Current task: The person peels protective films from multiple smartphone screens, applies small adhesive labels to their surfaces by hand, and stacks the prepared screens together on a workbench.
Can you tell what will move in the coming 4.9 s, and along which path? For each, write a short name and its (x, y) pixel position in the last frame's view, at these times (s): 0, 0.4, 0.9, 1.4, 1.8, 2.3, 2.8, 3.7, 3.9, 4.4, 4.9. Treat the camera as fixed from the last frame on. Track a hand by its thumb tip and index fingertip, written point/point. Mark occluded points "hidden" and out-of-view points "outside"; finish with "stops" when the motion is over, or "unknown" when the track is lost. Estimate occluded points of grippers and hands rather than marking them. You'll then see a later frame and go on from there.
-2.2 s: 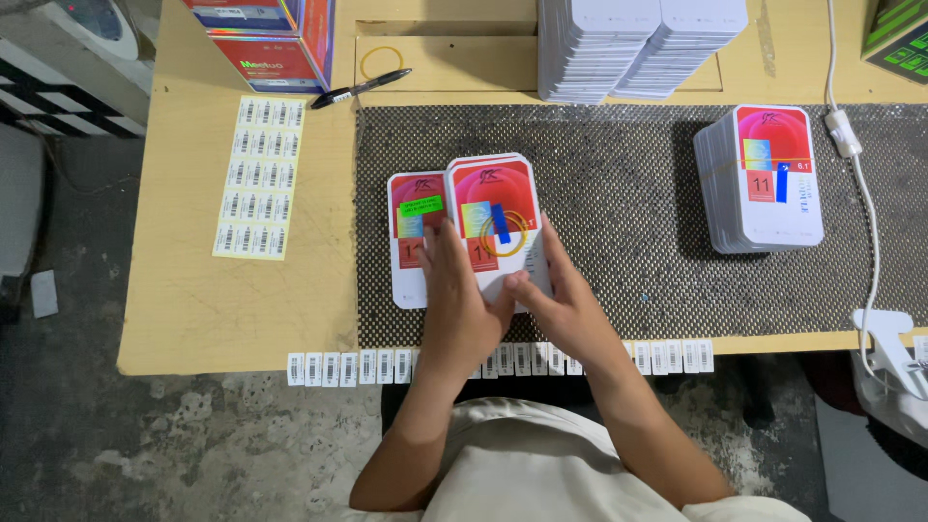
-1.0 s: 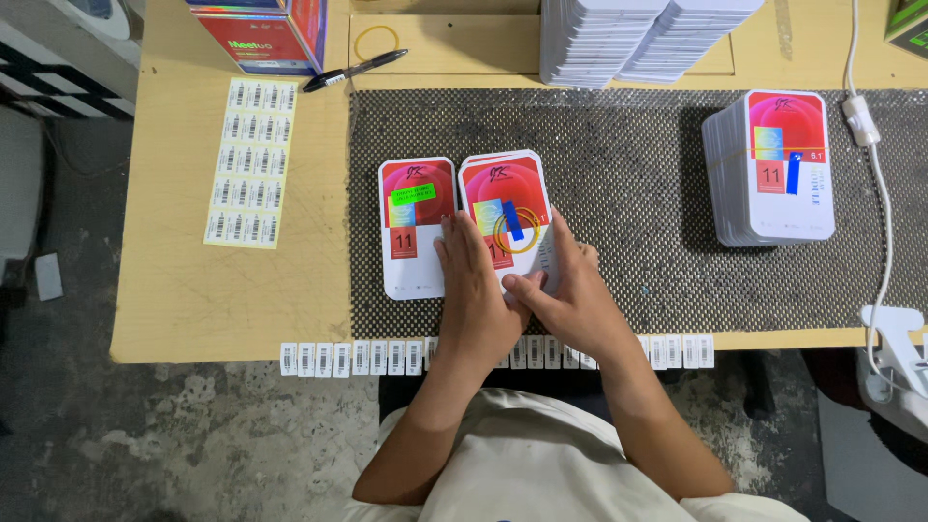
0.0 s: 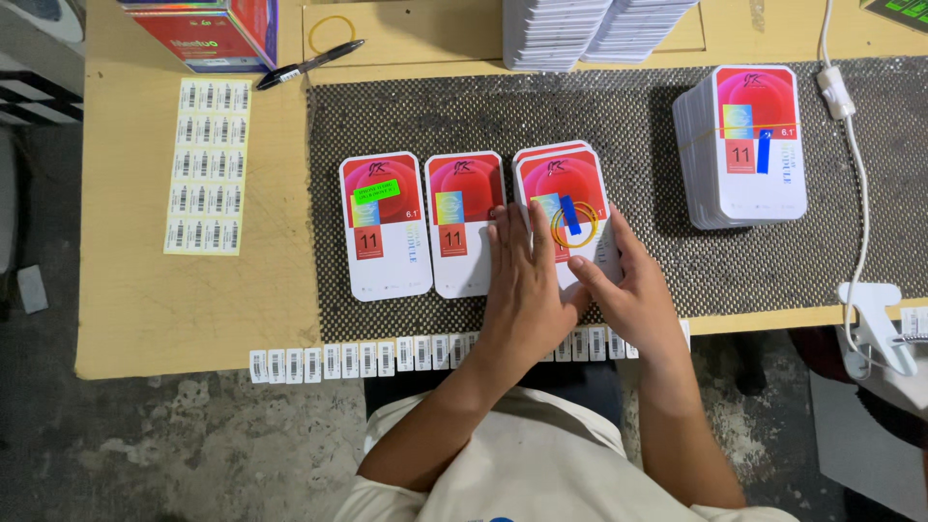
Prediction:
red and white screen box with green sticker: (386, 226) (386, 226) (386, 226) (386, 226) (386, 226) (358, 226) (311, 226) stops
red and white screen box: (467, 225) (467, 225) (467, 225) (466, 224) (465, 222) (438, 225) (393, 225) stops
red and white box lid with blue tape and rubber bands: (566, 222) (563, 222) (565, 224) (567, 225) (560, 228) (527, 231) (481, 236) (564, 234) (561, 234) (636, 221) (636, 220)
left hand: (589, 288)/(535, 201) (583, 290)/(533, 202) (589, 283)/(531, 201) (582, 281)/(531, 203) (519, 275)/(505, 218) (477, 285)/(463, 234) (450, 286)/(442, 245) (521, 273)/(523, 241) (520, 270)/(522, 244) (594, 288)/(592, 219) (600, 297)/(588, 230)
right hand: (561, 262)/(598, 202) (568, 261)/(600, 204) (580, 250)/(599, 205) (580, 252)/(600, 201) (572, 254)/(595, 203) (536, 260)/(559, 208) (494, 263)/(517, 208) (582, 261)/(606, 212) (578, 264)/(605, 212) (665, 246)/(680, 201) (641, 247)/(677, 206)

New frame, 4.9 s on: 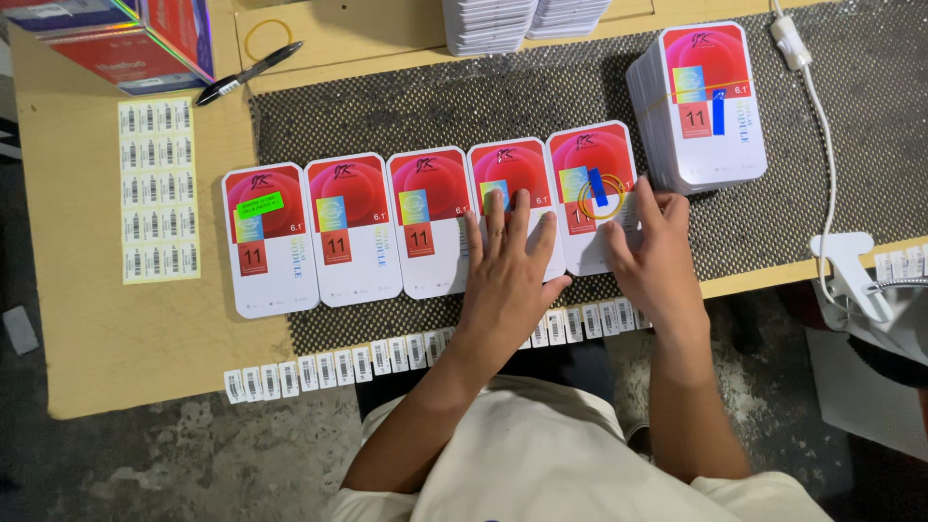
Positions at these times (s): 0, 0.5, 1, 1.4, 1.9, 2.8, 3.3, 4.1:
red and white box lid with blue tape and rubber bands: (597, 199) (592, 204) (598, 201) (597, 206) (597, 205) (602, 207) (620, 203) (386, 100)
left hand: (568, 280)/(549, 214) (348, 261)/(301, 222) (353, 256)/(309, 227) (596, 308)/(572, 238) (574, 277)/(575, 218) (600, 285)/(574, 209) (619, 278)/(569, 205) (373, 137)/(334, 88)
right hand: (605, 225)/(637, 179) (531, 296)/(511, 234) (533, 294)/(521, 233) (545, 140)/(554, 132) (545, 145)/(556, 130) (550, 142)/(565, 144) (592, 131)/(594, 121) (604, 223)/(607, 194)

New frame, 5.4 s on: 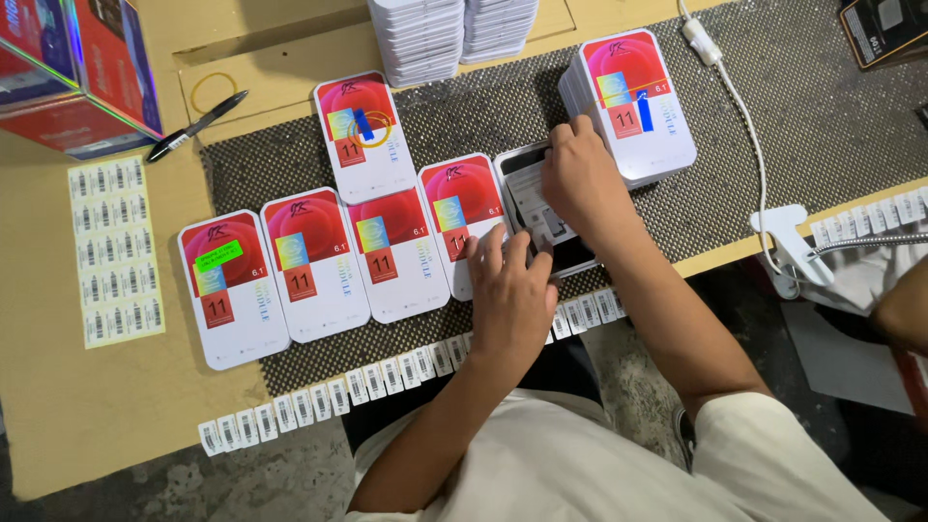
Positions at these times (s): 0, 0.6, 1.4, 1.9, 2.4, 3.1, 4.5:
black smartphone screen: (548, 212) (547, 209) (654, 203) (565, 238) (479, 276) (431, 205) (456, 217)
clear protective film: hidden hidden hidden hidden hidden (431, 452) (599, 320)
left hand: (550, 290)/(542, 267) (550, 286)/(547, 234) (574, 292)/(546, 228) (553, 361)/(542, 284) (495, 352)/(512, 342) (470, 305)/(465, 316) (476, 308)/(472, 292)
right hand: (552, 158)/(560, 150) (528, 132)/(558, 131) (723, 138)/(728, 130) (618, 159)/(602, 133) (498, 210)/(472, 194) (427, 491)/(428, 490) (665, 318)/(651, 320)

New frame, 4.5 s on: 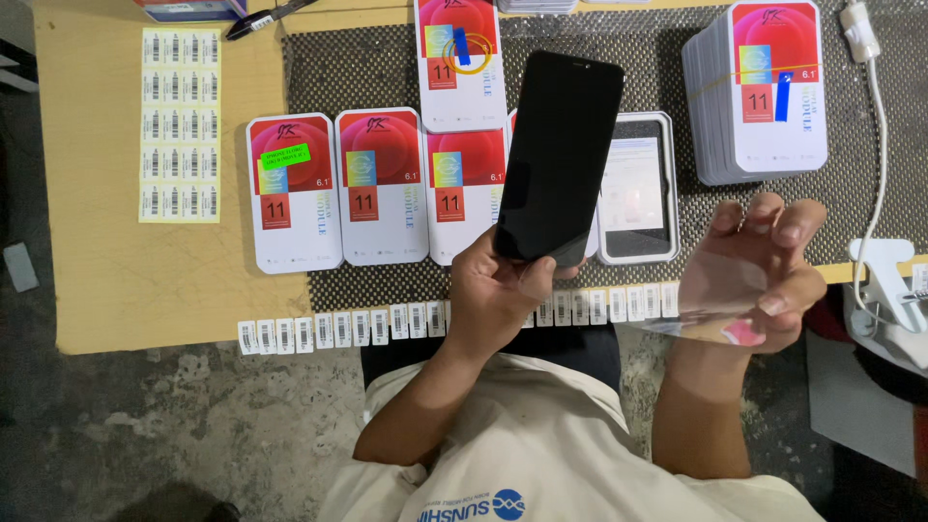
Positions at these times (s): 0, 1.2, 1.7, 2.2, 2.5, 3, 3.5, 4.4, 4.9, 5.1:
black smartphone screen: (558, 158) (568, 182) (563, 179) (568, 191) (572, 185) (591, 179) (541, 159) (559, 215) (584, 205) (590, 203)
clear protective film: (696, 302) (578, 180) hidden hidden hidden hidden hidden hidden hidden hidden
left hand: (555, 261)/(551, 244) (548, 274)/(553, 259) (550, 275)/(555, 247) (541, 288)/(548, 265) (556, 281)/(559, 259) (570, 274)/(548, 236) (545, 240)/(528, 169) (530, 248)/(548, 221) (557, 259)/(523, 183) (540, 255)/(510, 178)
right hand: (780, 315)/(761, 314) (641, 68)/(658, 68) (589, 289)/(551, 252) (689, 149)/(675, 125) (578, 270)/(566, 229) (589, 250)/(593, 224) (529, 263)/(561, 195) (567, 244)/(570, 199) (584, 239)/(592, 203) (591, 236)/(600, 204)

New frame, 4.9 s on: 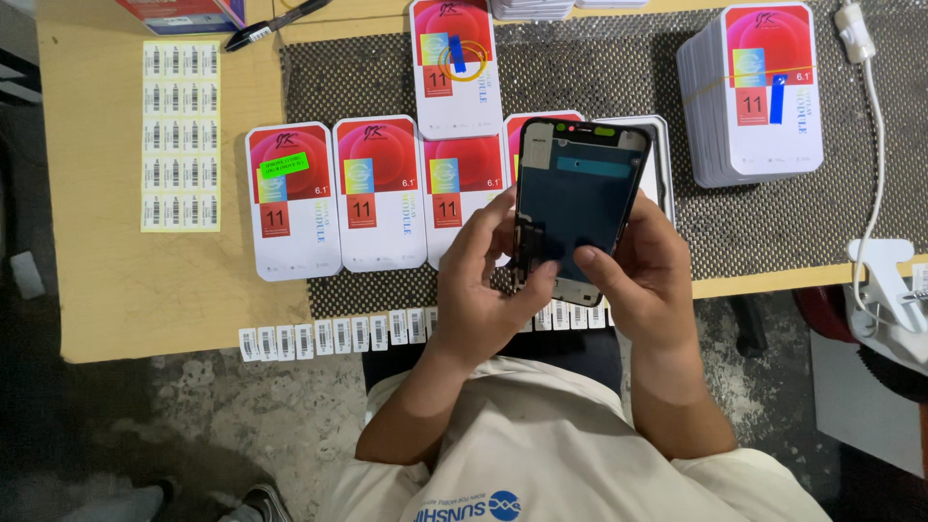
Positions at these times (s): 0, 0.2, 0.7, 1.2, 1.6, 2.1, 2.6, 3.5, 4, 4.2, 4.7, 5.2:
black smartphone screen: (577, 212) (583, 209) (583, 206) (586, 203) (585, 210) (579, 218) (574, 221) (592, 249) (562, 218) (522, 220) (525, 240) (527, 242)
left hand: (550, 265)/(516, 191) (535, 262)/(503, 186) (518, 261)/(498, 189) (521, 255)/(503, 180) (523, 272)/(502, 194) (540, 280)/(503, 204) (535, 271)/(501, 203) (539, 293)/(563, 268) (583, 293)/(520, 195) (519, 288)/(526, 214) (493, 287)/(508, 231) (503, 281)/(513, 232)
right hand: (577, 245)/(585, 210) (585, 242)/(593, 210) (552, 255)/(594, 189) (552, 272)/(600, 184) (553, 260)/(596, 187) (564, 262)/(596, 206) (561, 256)/(592, 216) (640, 207)/(653, 163) (566, 202)/(592, 158) (544, 240)/(552, 186) (593, 183)/(586, 177) (577, 192)/(587, 186)

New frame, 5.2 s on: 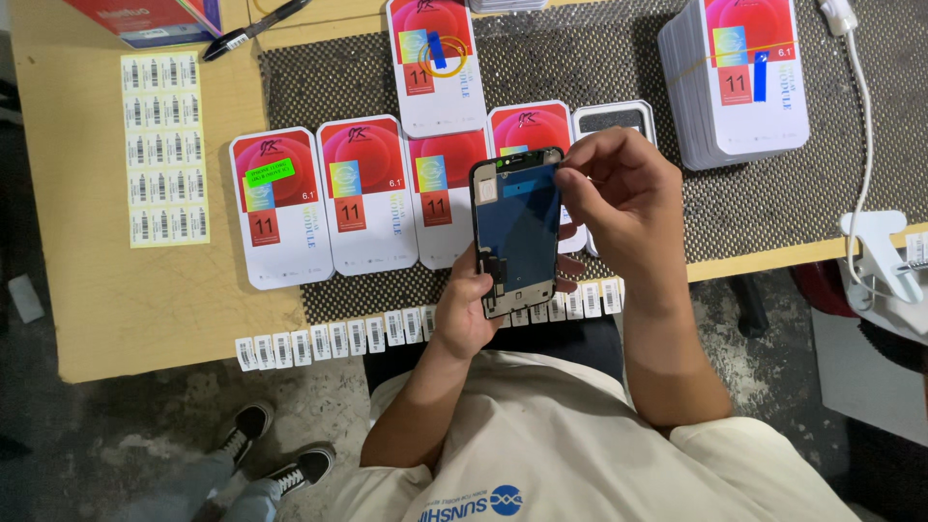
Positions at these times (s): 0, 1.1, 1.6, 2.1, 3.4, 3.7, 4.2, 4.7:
black smartphone screen: (516, 232) (529, 228) (543, 232) (522, 242) (536, 208) (595, 179) (615, 172) (615, 171)
small white barcode label: hidden (674, 279) (678, 272) (527, 236) hidden hidden hidden hidden
left hand: (496, 274)/(503, 224) (534, 255)/(555, 218) (549, 259)/(574, 224) (519, 260)/(533, 245) (522, 257)/(516, 182) (573, 236)/(557, 164) (610, 218)/(596, 167) (628, 238)/(602, 184)
right hand: (560, 178)/(570, 172) (678, 264)/(686, 285) (680, 284)/(676, 302) (514, 237)/(542, 231) (543, 292)/(547, 225) (624, 220)/(621, 183) (650, 208)/(658, 176) (649, 213)/(648, 178)

